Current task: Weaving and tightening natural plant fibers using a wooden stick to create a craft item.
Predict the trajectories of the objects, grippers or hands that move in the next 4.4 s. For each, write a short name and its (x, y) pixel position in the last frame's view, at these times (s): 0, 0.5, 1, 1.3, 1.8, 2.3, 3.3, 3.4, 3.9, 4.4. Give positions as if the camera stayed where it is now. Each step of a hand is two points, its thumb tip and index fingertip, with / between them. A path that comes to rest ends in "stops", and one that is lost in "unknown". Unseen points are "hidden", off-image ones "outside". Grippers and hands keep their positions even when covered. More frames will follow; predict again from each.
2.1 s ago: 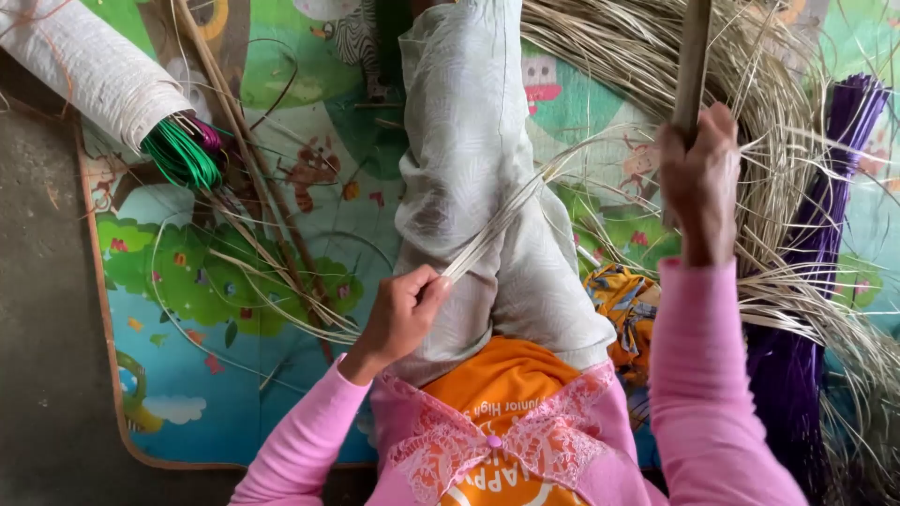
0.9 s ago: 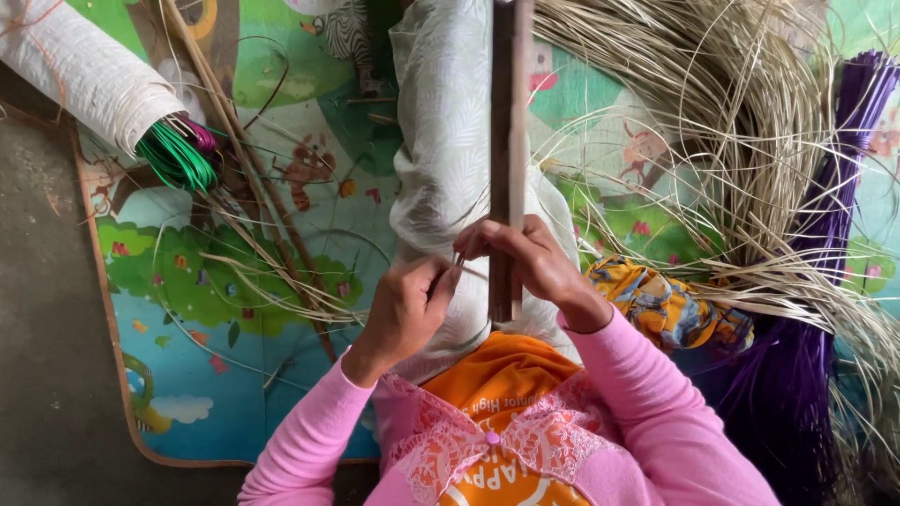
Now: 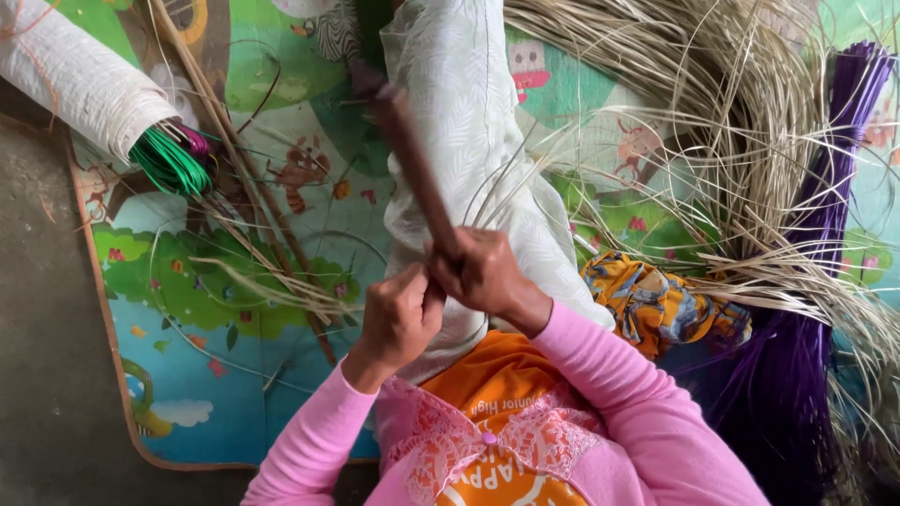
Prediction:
flat wooden stick: (415, 171) (581, 73) (731, 58) (586, 73) (542, 89) (489, 87) (640, 63) (656, 75) (702, 83) (757, 103)
small bunch of pale plant fibers: (439, 278) (496, 265) (471, 239) (478, 221) (503, 214) (485, 230) (461, 243) (424, 239) (336, 219) hidden
left hand: (437, 276)/(433, 300) (465, 333)/(451, 355) (328, 331)/(323, 346) (425, 191)/(439, 143) (493, 229)/(499, 227) (474, 241)/(474, 238) (338, 332)/(337, 293) (256, 315)/(267, 345) outside/(13, 301) unknown
right hand: (432, 255)/(449, 264) (539, 141)/(540, 157) (672, 118)/(658, 141) (547, 155)/(551, 172) (506, 186)/(525, 210) (485, 194)/(501, 209) (599, 133)/(595, 151) (615, 137)/(608, 158) (660, 142)/(647, 163) (684, 129)/(689, 130)

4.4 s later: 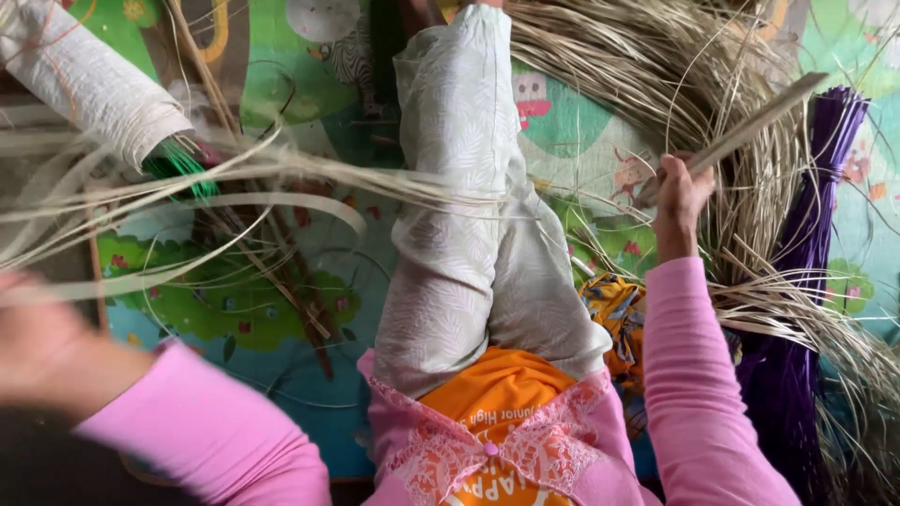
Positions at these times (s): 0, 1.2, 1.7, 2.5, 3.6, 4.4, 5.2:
flat wooden stick: (734, 139) (761, 115) (809, 137) (673, 85) (817, 97) (710, 101) (605, 78)
small bunch of pale plant fibers: hidden (451, 222) (318, 207) (533, 196) (331, 104) (482, 179) (474, 197)
right hand: (668, 160)/(673, 161) (685, 121)/(656, 136) (747, 145)/(716, 163) (577, 158)/(553, 155) (778, 146)/(778, 110) (579, 161)/(571, 148) (541, 149)/(537, 177)

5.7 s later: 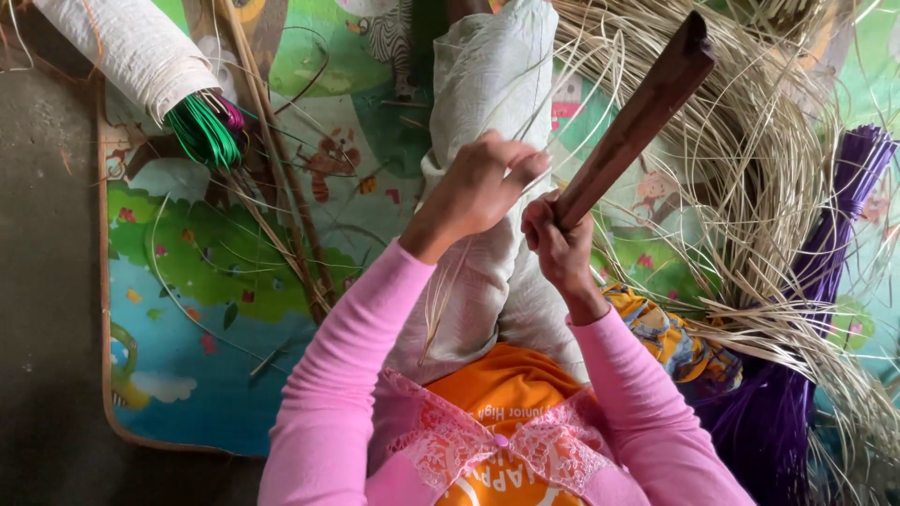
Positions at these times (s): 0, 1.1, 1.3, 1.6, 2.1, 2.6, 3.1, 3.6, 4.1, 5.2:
flat wooden stick: (633, 124) (783, 138) (743, 139) (609, 177) (532, 84) (555, 98) (716, 193) (541, 231) (564, 210) (552, 210)
small bunch of pale plant fibers: (506, 155) (475, 139) (473, 139) (474, 137) (482, 157) (478, 157) (454, 146) (453, 149) (497, 151) (487, 146)
left hand: (546, 163)/(531, 178) (491, 93)/(481, 108) (486, 94)/(475, 107) (489, 100)/(481, 116) (510, 109)/(502, 125) (493, 97)/(488, 115) (451, 83)/(448, 104) (453, 79)/(449, 100) (479, 246)/(465, 251) (514, 260)/(503, 279)
right hand: (531, 200)/(522, 233) (643, 198)/(662, 193) (618, 216)/(619, 213) (525, 254)/(516, 251) (490, 178)/(473, 160) (498, 194)/(499, 205) (628, 241)/(629, 250) (524, 315)/(511, 299) (519, 275)/(510, 281) (501, 280)/(496, 287)

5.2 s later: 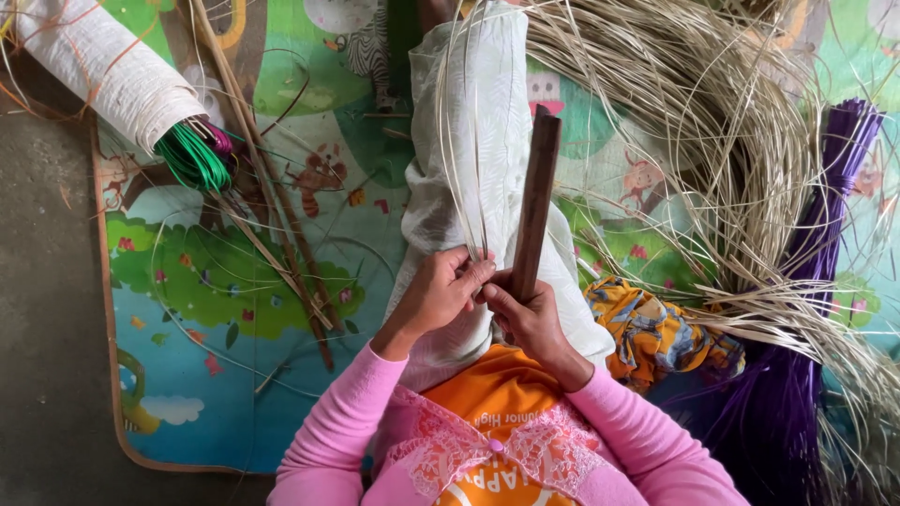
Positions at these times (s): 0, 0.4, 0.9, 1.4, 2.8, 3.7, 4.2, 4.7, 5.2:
flat wooden stick: (533, 211) (485, 276) (616, 254) (886, 466) (562, 5) outside (665, 171) (599, 222) (593, 214)
small bunch of pale plant fibers: (464, 155) (339, 215) (299, 223) hidden hidden hidden hidden hidden hidden
small bunch of pale plant fibers: hidden hidden hidden hidden hidden hidden (556, 153) (609, 166) (542, 220)
left hand: (498, 263)/(490, 282) (295, 182)/(297, 188) (78, 190)/(89, 178) (320, 99)/(340, 92) (501, 163)/(500, 160) (491, 157)/(492, 152) (479, 136)/(469, 110) (464, 181)/(466, 176) (441, 259)/(457, 259)
right hand: (489, 283)/(486, 290) (530, 289)/(523, 278) (670, 276)/(669, 271) (888, 447)/(884, 440) (552, 90)/(549, 71) (578, 75)/(582, 69) (571, 166)/(579, 164) (516, 244)/(528, 245) (534, 225)/(536, 224)

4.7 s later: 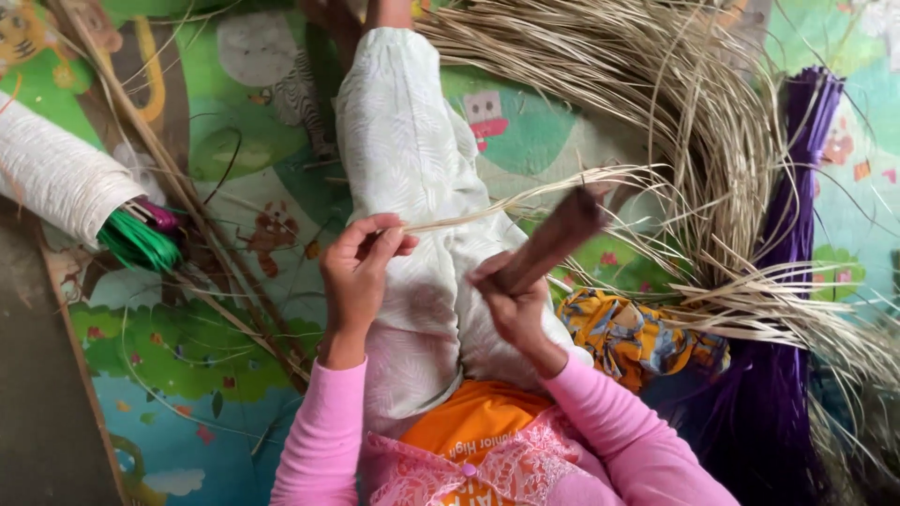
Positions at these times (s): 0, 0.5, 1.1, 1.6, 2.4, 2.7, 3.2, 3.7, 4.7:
flat wooden stick: (548, 245) (548, 231) (552, 220) (576, 218) (599, 216) (611, 225) (616, 227) (612, 231) (644, 262)
small bunch of pale plant fibers: (541, 191) (492, 250) (486, 256) (457, 247) (516, 245) (520, 247) (522, 248) (509, 264) (182, 152)
left hand: (398, 231)/(399, 225) (391, 310)/(405, 309) (407, 300)/(413, 316) (267, 271)/(284, 296) (488, 264)/(481, 266) (485, 262)/(476, 265) (482, 263)/(475, 266) (478, 284)/(471, 285) (78, 239)/(34, 230)
right hand: (469, 279)/(480, 278) (490, 252)/(493, 250) (496, 256)/(495, 245) (518, 243)/(518, 230) (542, 252)/(543, 227) (554, 246)/(554, 227) (549, 250)/(553, 235) (564, 235)/(557, 230) (614, 243)/(600, 240)

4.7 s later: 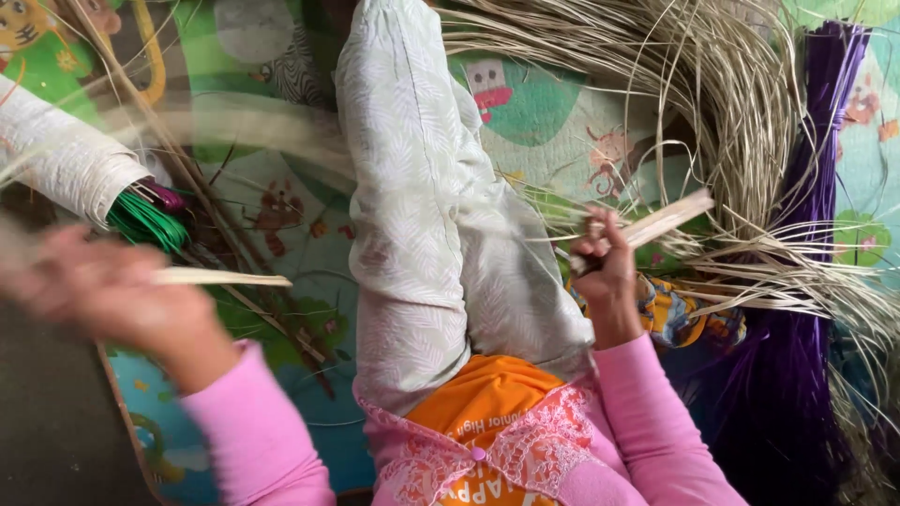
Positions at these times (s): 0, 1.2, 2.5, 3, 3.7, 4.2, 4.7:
flat wooden stick: (647, 229) (545, 124) (696, 91) (679, 85) (657, 102) (657, 108) (676, 105)
small bunch of pale plant fibers: (155, 141) (349, 221) (338, 282) (290, 294) (224, 389) (379, 285) (362, 284)
left hand: (55, 236)/(10, 230) (233, 322)/(212, 316) unknown
right hand: (615, 211)/(600, 208) (494, 171)/(485, 177) (653, 104)/(651, 107) (640, 103)/(640, 97) (620, 127)/(625, 128) (616, 129)/(619, 132) (639, 121)/(644, 124)

